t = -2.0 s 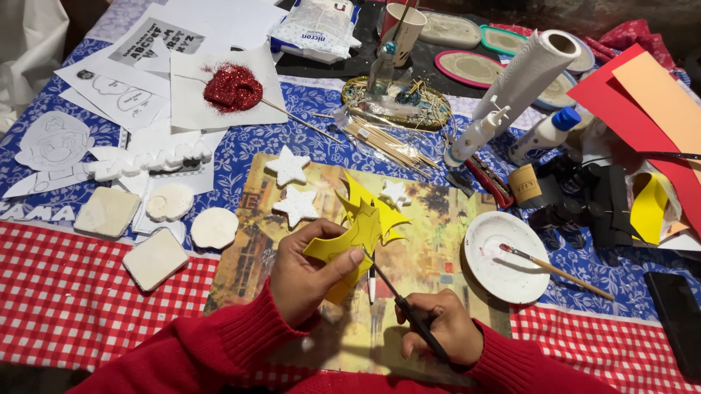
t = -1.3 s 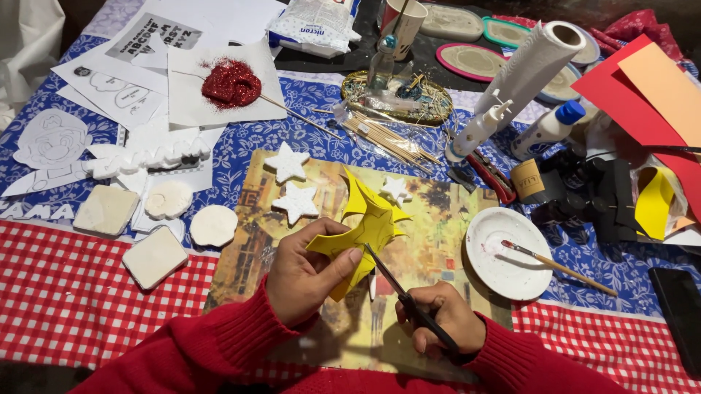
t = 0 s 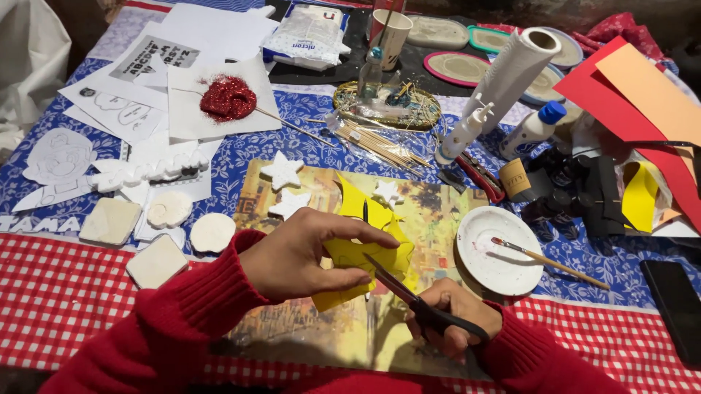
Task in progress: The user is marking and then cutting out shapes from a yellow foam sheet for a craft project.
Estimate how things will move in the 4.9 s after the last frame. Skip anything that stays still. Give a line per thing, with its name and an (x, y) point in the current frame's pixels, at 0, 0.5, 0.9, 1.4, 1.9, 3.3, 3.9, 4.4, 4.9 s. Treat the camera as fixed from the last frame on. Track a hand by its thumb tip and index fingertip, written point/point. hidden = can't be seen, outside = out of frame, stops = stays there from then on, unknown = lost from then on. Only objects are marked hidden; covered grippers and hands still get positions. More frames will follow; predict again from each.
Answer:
black-handled scissors: (418, 306) (410, 296) (408, 298) (411, 303) (408, 306) (418, 295) (411, 295) stops
yellow foam piece with traced star: (361, 263) (370, 261) (369, 263) (368, 269) (360, 281) (375, 261) (378, 268) (374, 276) (366, 239)
left hand: (365, 278)/(391, 245) (379, 278)/(389, 235) (375, 279)/(388, 236) (373, 290)/(389, 248) (366, 299)/(390, 261) (368, 267)/(357, 264) (374, 279)/(370, 274) (376, 284)/(367, 276) (372, 255)/(362, 217)
right hand: (462, 338)/(420, 332) (440, 331)/(405, 326) (432, 338)/(403, 325) (429, 343)/(407, 325) (431, 346)/(410, 329) (414, 335)/(415, 310) (407, 342)/(414, 317) (410, 338)/(413, 315) (422, 333)/(396, 306)

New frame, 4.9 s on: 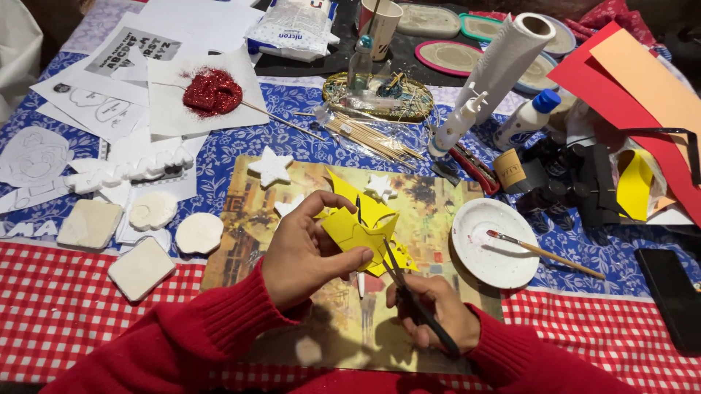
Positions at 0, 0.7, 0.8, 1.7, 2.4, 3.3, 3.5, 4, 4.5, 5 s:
yellow foam piece with traced star: (359, 238) (366, 245) (366, 245) (362, 246) (358, 249) (358, 252) (359, 253) (360, 254) (361, 260) (363, 264)
left hand: (366, 255)/(354, 215) (377, 261)/(363, 226) (377, 261)/(363, 227) (374, 262)/(359, 225) (370, 267)/(356, 225) (372, 267)/(361, 238) (374, 269)/(362, 243) (374, 269)/(363, 244) (377, 267)/(367, 253) (377, 271)/(369, 258)
right hand: (419, 332)/(392, 304) (415, 325)/(384, 296) (413, 325)/(383, 296) (396, 328)/(386, 297) (396, 336)/(389, 303) (405, 332)/(388, 308) (406, 332)/(388, 309) (410, 331)/(388, 310) stops

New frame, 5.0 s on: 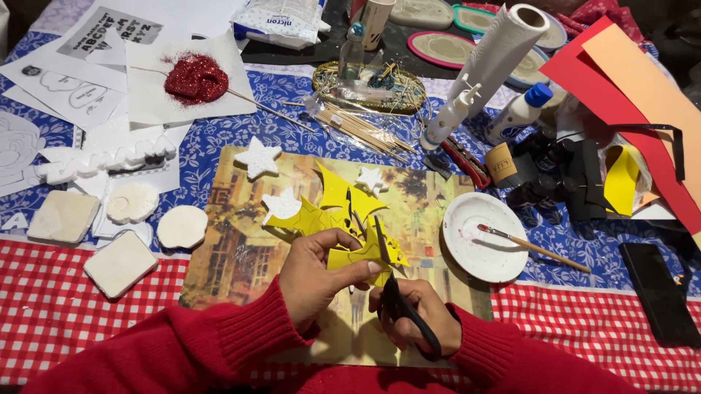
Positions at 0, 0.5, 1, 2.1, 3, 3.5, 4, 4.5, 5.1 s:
yellow foam piece with traced star: (357, 259) (357, 259) (357, 258) (353, 247) (353, 246) (356, 240) (357, 235) stops
left hand: (372, 267)/(363, 253) (372, 264)/(363, 253) (373, 262)/(363, 252) (366, 258)/(367, 236) (366, 260)/(368, 240) (363, 259)/(366, 234) (358, 254)/(357, 232) (356, 252)/(349, 229) (357, 253)/(349, 230)
right hand: (407, 324)/(376, 309) (397, 321)/(378, 308) (390, 318)/(380, 306) (400, 323)/(382, 306) (392, 317)/(384, 303) (388, 322)/(385, 305) (390, 326)/(384, 306) stops

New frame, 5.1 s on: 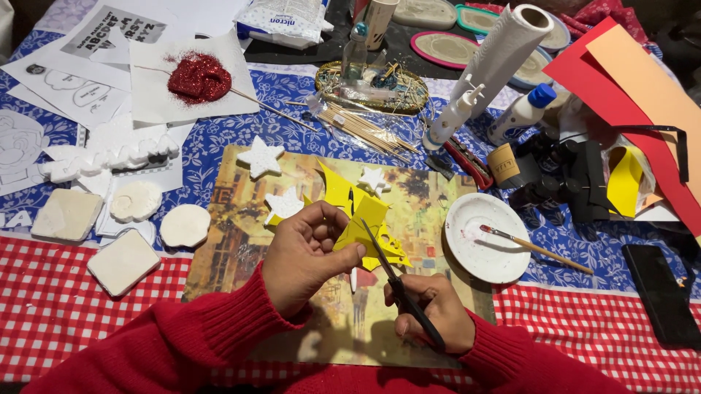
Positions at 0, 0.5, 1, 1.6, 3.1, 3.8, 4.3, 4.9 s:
yellow foam piece with traced star: (361, 229) (360, 229) (365, 239) (365, 240) (368, 246) stops
left hand: (359, 250)/(351, 227) (357, 242)/(352, 228) (359, 246)/(358, 240) (358, 247)/(356, 240) (360, 252)/(357, 246) (362, 251)/(359, 245) (362, 253)/(358, 248) (366, 256)/(363, 250)
right hand: (395, 325)/(390, 305) (394, 326)/(391, 308) (411, 324)/(389, 314) (403, 327)/(392, 312) (396, 325)/(381, 311) stops

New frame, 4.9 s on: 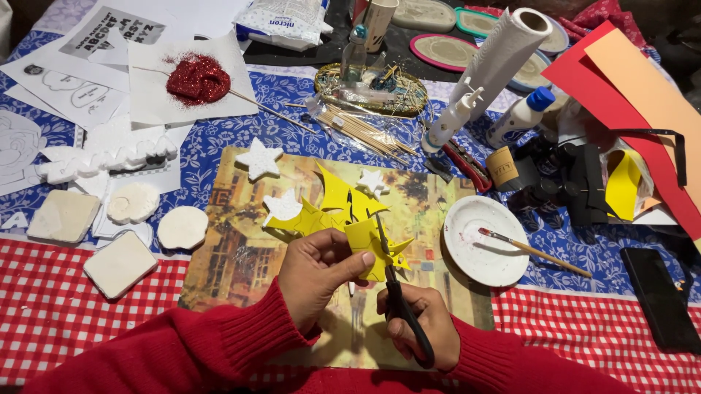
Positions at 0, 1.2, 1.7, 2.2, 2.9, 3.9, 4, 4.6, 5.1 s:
yellow foam piece with traced star: (369, 248) (360, 237) (365, 245) (364, 244) (362, 240) (362, 240) (362, 240) (360, 244) (364, 253)
left hand: (365, 256)/(362, 251) (356, 249)/(350, 232) (363, 257)/(359, 244) (358, 252)/(352, 235) (354, 245)/(347, 228) (357, 245)/(351, 227) (357, 245)/(350, 227) (355, 245)/(351, 233) (361, 255)/(356, 248)
right hand: (394, 322)/(384, 316) (399, 333)/(389, 322) (400, 328)/(389, 318) (397, 332)/(391, 321) (399, 334)/(389, 320) (390, 333)/(393, 316) (390, 333)/(393, 317) (399, 336)/(389, 326) (409, 332)/(385, 326)

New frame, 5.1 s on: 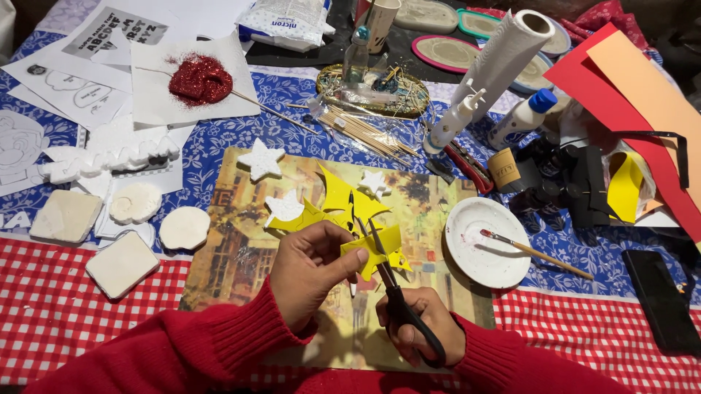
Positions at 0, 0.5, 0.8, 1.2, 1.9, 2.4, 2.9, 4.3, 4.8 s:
yellow foam piece with traced star: (365, 252) (362, 248) (363, 249) (364, 251) (365, 255) (364, 254) (349, 240) (355, 247) (357, 244)
left hand: (362, 254)/(357, 247) (357, 250)/(354, 240) (359, 251)/(356, 244) (361, 254)/(357, 247) (363, 256)/(360, 251) (362, 254)/(359, 247) (353, 247)/(351, 231) (360, 257)/(355, 238) (359, 254)/(354, 238)
right hand: (410, 332)/(385, 326) (401, 332)/(388, 317) (395, 334)/(388, 318) (399, 327)/(386, 321) (391, 326)/(390, 318) (387, 326)/(390, 316) (406, 324)/(393, 310) (392, 320)/(388, 307) (389, 332)/(385, 315)

